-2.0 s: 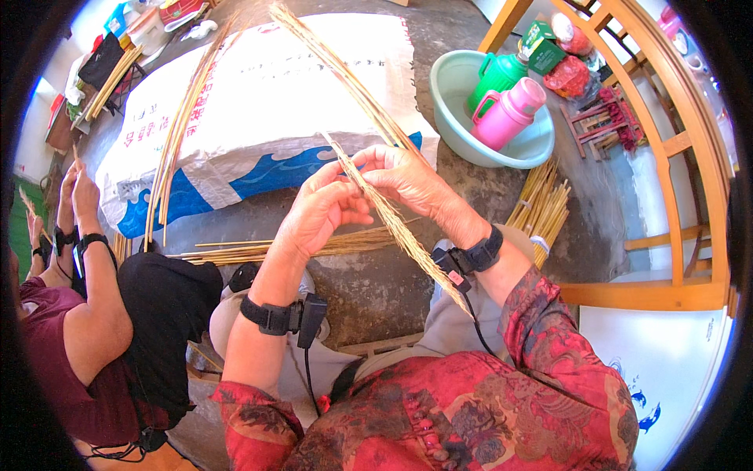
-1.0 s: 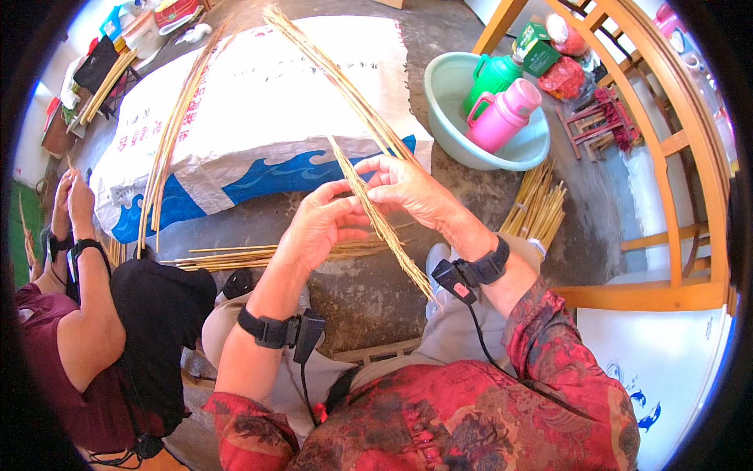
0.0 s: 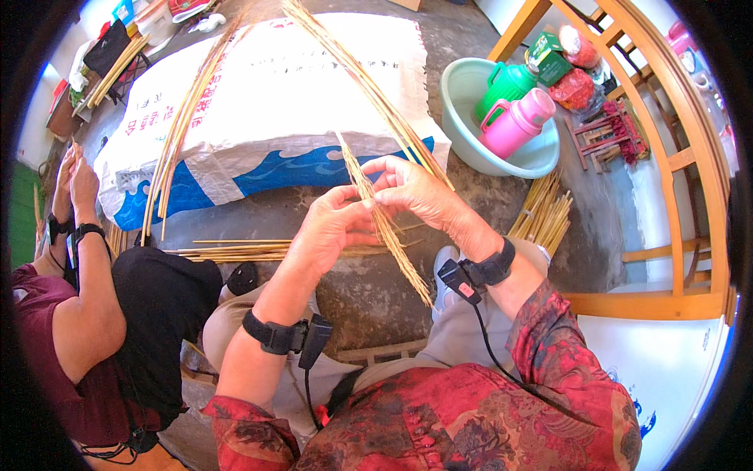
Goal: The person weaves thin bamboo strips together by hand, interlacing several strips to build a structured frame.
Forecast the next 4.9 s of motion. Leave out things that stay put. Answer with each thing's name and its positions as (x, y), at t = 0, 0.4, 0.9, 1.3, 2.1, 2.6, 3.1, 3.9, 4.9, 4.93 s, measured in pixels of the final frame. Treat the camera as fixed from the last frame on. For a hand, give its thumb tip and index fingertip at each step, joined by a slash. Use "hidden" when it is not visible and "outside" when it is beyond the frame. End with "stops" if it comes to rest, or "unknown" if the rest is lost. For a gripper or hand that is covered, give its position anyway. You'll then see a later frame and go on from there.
straw stalk with braided tassel: (356, 174) (352, 177) (353, 179) (357, 179) (348, 194) (359, 184) (349, 183) stops
left hand: (369, 203)/(373, 193) (363, 202)/(370, 195) (362, 203)/(366, 193) (361, 202)/(365, 193) (359, 226)/(362, 220) (370, 218)/(372, 216) (348, 216)/(353, 217) (353, 214)/(360, 213) (366, 220)/(369, 220) (365, 221)/(368, 220)
right hand: (374, 197)/(363, 174) (371, 202)/(362, 177) (370, 194)/(361, 176) (371, 205)/(358, 185) (359, 208)/(347, 185) (377, 211)/(364, 186) (367, 209)/(353, 189) (365, 207)/(352, 190) (363, 213)/(353, 192) (362, 213)/(352, 192)

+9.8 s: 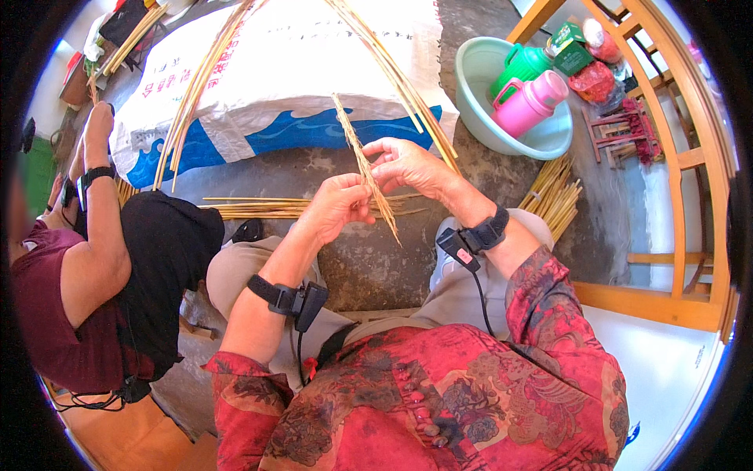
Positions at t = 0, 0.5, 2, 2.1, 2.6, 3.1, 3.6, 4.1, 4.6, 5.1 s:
straw stalk with braided tassel: (354, 141) (351, 143) (356, 143) (356, 143) (354, 143) (354, 143) (350, 142) (351, 144) (349, 141) (334, 159)
left hand: (372, 187)/(372, 191) (371, 188)/(372, 193) (375, 187)/(374, 188) (375, 189)/(375, 189) (371, 190)/(374, 188) (371, 187)/(372, 188) (377, 191)/(380, 193) (374, 194)/(381, 191) (368, 197)/(375, 195) (337, 163)/(351, 164)
right hand: (372, 175)/(362, 156) (371, 179)/(360, 158) (378, 187)/(370, 166) (379, 187)/(370, 166) (378, 183)/(369, 163) (377, 186)/(367, 167) (375, 185)/(365, 162) (379, 181)/(366, 160) (379, 184)/(363, 165) (376, 245)/(355, 234)

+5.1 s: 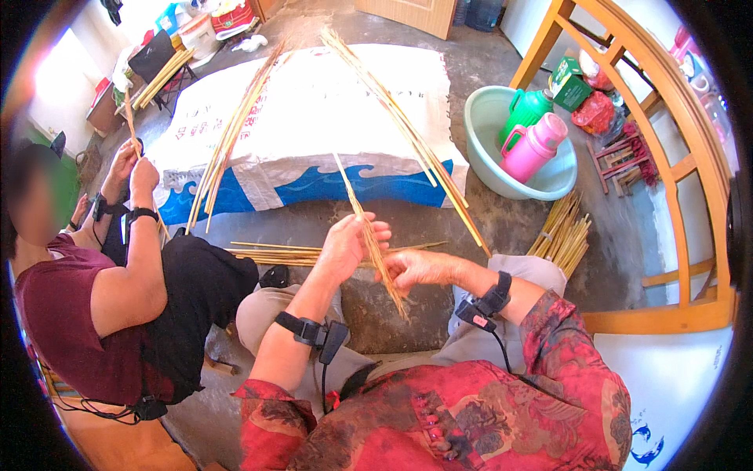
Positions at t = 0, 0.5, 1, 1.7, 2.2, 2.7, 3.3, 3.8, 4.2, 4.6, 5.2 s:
straw stalk with braided tassel: (359, 212) (369, 194) (410, 192) (449, 151) (399, 202) (380, 194) (423, 217) (427, 241) (434, 185) (416, 208) (424, 231)
left hand: (361, 216)/(374, 217) (373, 224)/(378, 225) (363, 244)/(358, 244) (357, 194)/(355, 178) (350, 151)/(364, 156) (340, 144)/(363, 150) (329, 138)/(351, 137) (346, 138)/(360, 149) (313, 133)/(343, 136) (324, 143)/(347, 141) (322, 145)/(327, 134)
right hand: (397, 289)/(377, 280) (395, 208)/(388, 200) (451, 141)/(426, 144) (600, 208)/(580, 206) (525, 304)/(502, 307) (490, 311)/(483, 305) (553, 308)/(555, 301) (559, 304)/(562, 296) (552, 289)/(555, 281) (542, 288)/(544, 277) (551, 298)/(550, 287)

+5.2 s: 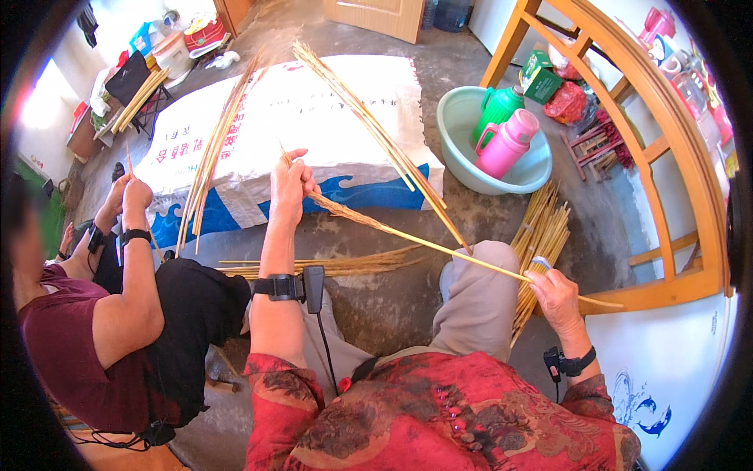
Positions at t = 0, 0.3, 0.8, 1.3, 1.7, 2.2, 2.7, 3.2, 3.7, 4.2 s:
straw stalk with braided tassel: (406, 235) (469, 194) (371, 67) (344, 81) (341, 83) hidden hidden hidden hidden hidden
straw stalk with loose bushy tassel: hidden hidden hidden hidden hidden hidden hidden hidden (321, 274) (320, 251)
left hand: (302, 160)/(305, 149) (272, 158)/(284, 156) (369, 201)/(374, 203) (373, 214)/(374, 210) (369, 210)/(371, 206) (349, 192)/(354, 190) (284, 168)/(300, 166) (264, 183)/(282, 179) (277, 185)/(294, 183) (318, 187)/(329, 190)
right hand: (535, 287)/(533, 276) (531, 250)/(528, 239) (429, 115)/(427, 112) (381, 113)/(379, 114) (383, 115)/(383, 114) (375, 113)/(376, 109) (345, 234)/(344, 233) (357, 270)/(355, 268) (352, 271)/(353, 271) (351, 257)/(357, 253)

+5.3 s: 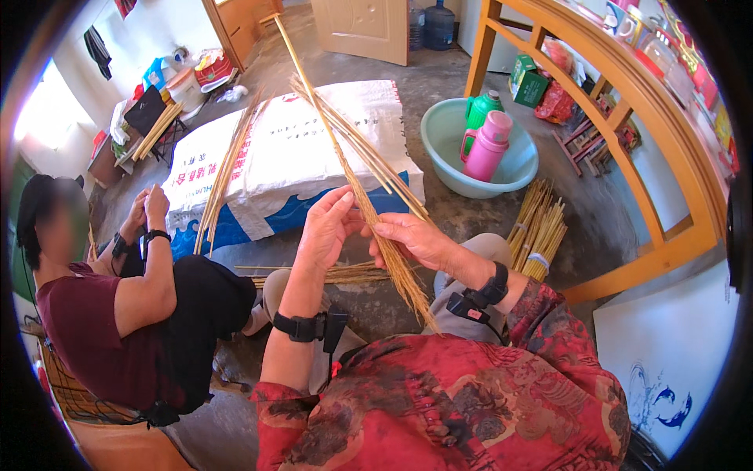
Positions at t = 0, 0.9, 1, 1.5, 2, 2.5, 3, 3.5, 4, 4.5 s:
straw stalk with loose bushy tassel: (342, 159) (318, 178) (325, 181) (337, 189) (333, 186) (327, 187) (330, 191) (326, 187) (308, 198) (330, 199)
left hand: (348, 195)/(359, 189) (331, 202)/(332, 204) (333, 200)/(333, 203) (342, 208)/(342, 208) (341, 205)/(342, 208) (341, 209)/(345, 208) (340, 213)/(343, 211) (339, 213)/(343, 206) (327, 228)/(329, 222) (345, 238)/(350, 232)
right hand: (378, 225)/(366, 236) (335, 205)/(332, 199) (338, 207)/(334, 202) (345, 207)/(339, 203) (341, 208)/(338, 201) (342, 205)/(340, 200) (342, 205)/(339, 202) (344, 215)/(338, 203) (329, 235)/(323, 218) (348, 236)/(343, 226)

